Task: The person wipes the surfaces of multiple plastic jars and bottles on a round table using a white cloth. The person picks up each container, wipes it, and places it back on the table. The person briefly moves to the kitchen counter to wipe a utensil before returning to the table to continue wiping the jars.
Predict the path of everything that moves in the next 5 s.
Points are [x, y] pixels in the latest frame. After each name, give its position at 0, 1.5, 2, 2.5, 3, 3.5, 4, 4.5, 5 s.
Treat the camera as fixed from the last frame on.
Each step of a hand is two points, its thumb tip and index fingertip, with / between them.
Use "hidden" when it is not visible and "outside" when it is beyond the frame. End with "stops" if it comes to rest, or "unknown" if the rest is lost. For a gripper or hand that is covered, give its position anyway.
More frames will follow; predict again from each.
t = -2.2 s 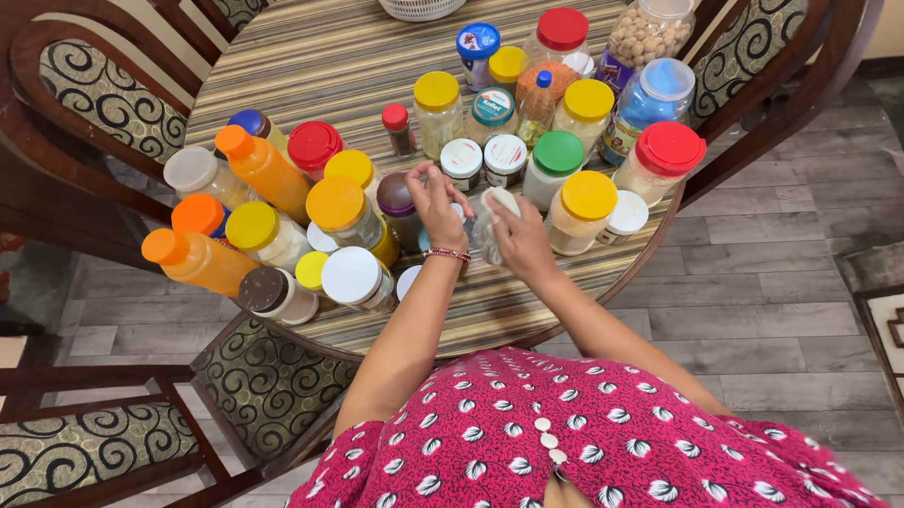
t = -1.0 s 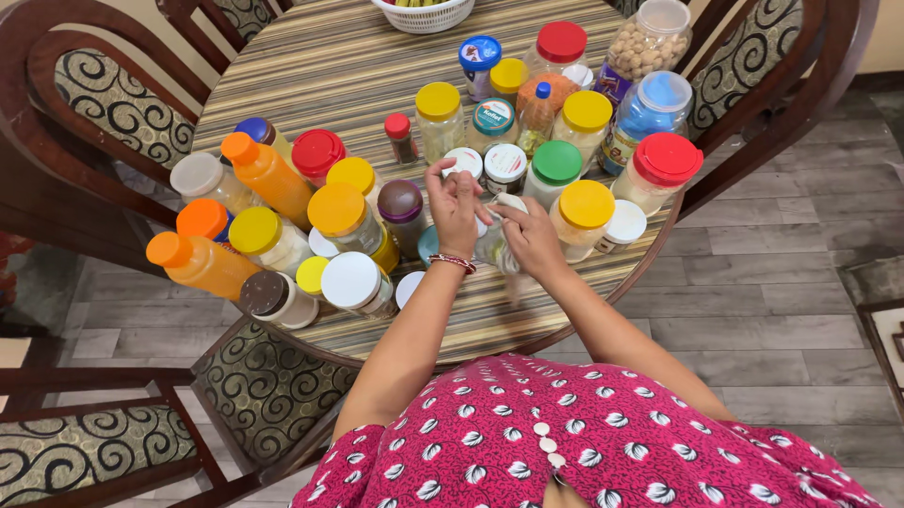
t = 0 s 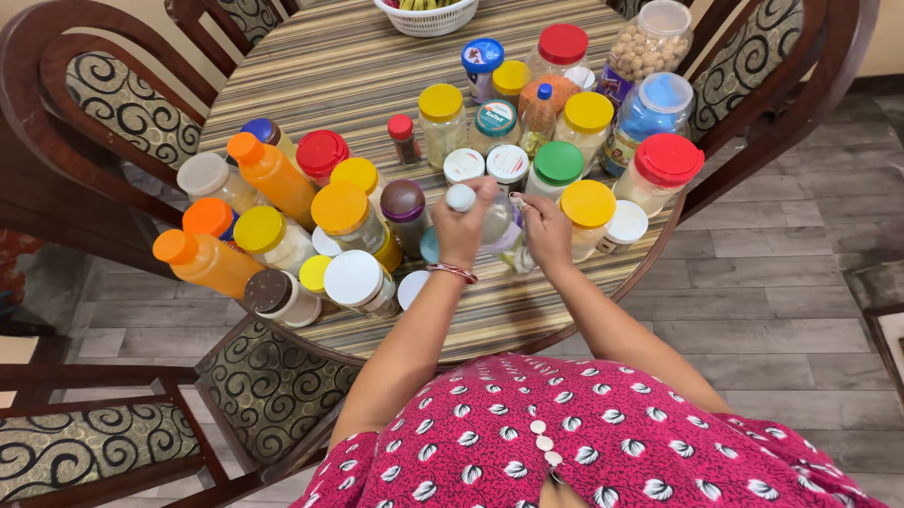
white cloth: [521, 237] [515, 205] [519, 216] [562, 233] [561, 225] [501, 223] [551, 261] [514, 259] [501, 210]
clear oil bottle with purple label: [496, 226] [457, 193] [471, 193] [489, 189] [479, 191] [463, 202] [463, 189] [465, 170] [428, 162]
left hand: [486, 186]/[485, 186] [421, 147]/[424, 143] [442, 145]/[444, 140] [440, 159]/[456, 131] [411, 158]/[429, 142] [441, 154]/[445, 147] [424, 143]/[430, 133] [475, 115]/[468, 114] [440, 130]/[420, 117]
right hand: [525, 207]/[516, 196] [501, 220]/[503, 194] [503, 241]/[505, 225] [563, 184]/[544, 185] [559, 182]/[557, 171] [496, 222]/[505, 190] [536, 200]/[509, 203] [525, 204]/[517, 219] [518, 153]/[499, 165]

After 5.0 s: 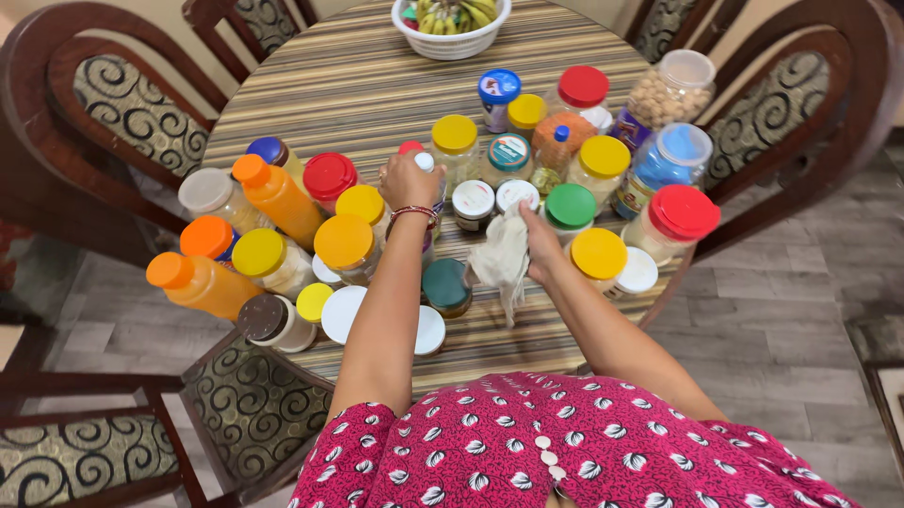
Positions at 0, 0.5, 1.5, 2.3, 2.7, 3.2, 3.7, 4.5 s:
white cloth: [501, 257] [492, 181] [460, 192] [465, 232] [528, 188] [430, 248] [422, 236] [463, 291]
clear oil bottle with purple label: [429, 200] [402, 176] stops
small jar with white printed lid: [473, 206] [467, 196] [470, 217] [467, 256] [460, 257] hidden hidden [430, 325]
left hand: [444, 171]/[424, 157] [459, 174]/[471, 186] [450, 193]/[454, 188] [441, 235]/[464, 208] [408, 245]/[432, 217] [414, 263]/[427, 253] [421, 262]/[433, 251] [453, 351]/[405, 310]
right hand: [523, 201]/[503, 211] [522, 139]/[504, 143] [466, 234]/[454, 202] [473, 280]/[451, 251] [514, 164]/[504, 184] [411, 263]/[438, 263] [417, 279]/[432, 261] [468, 275]/[454, 279]

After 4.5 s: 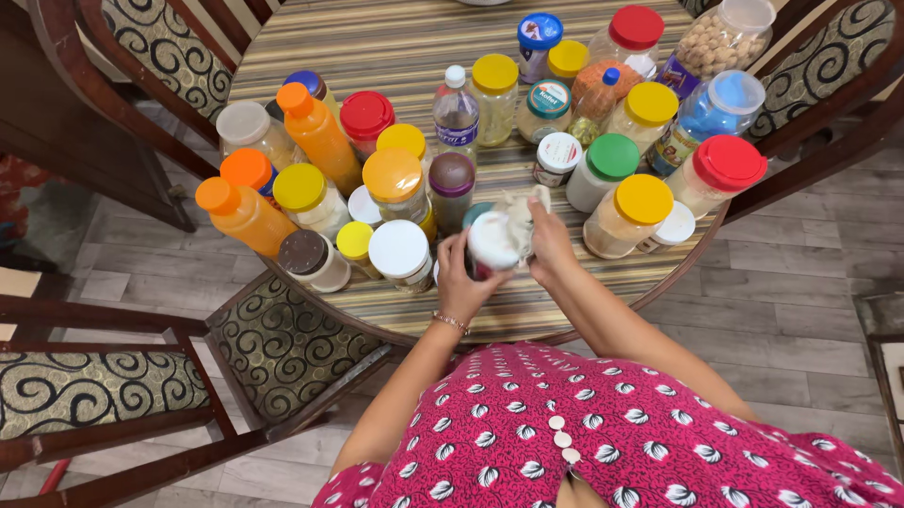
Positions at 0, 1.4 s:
white cloth: [523, 217] [517, 184]
small jar with white printed lid: [492, 246] [494, 224]
left hand: [510, 275]/[465, 231] [492, 204]/[480, 195]

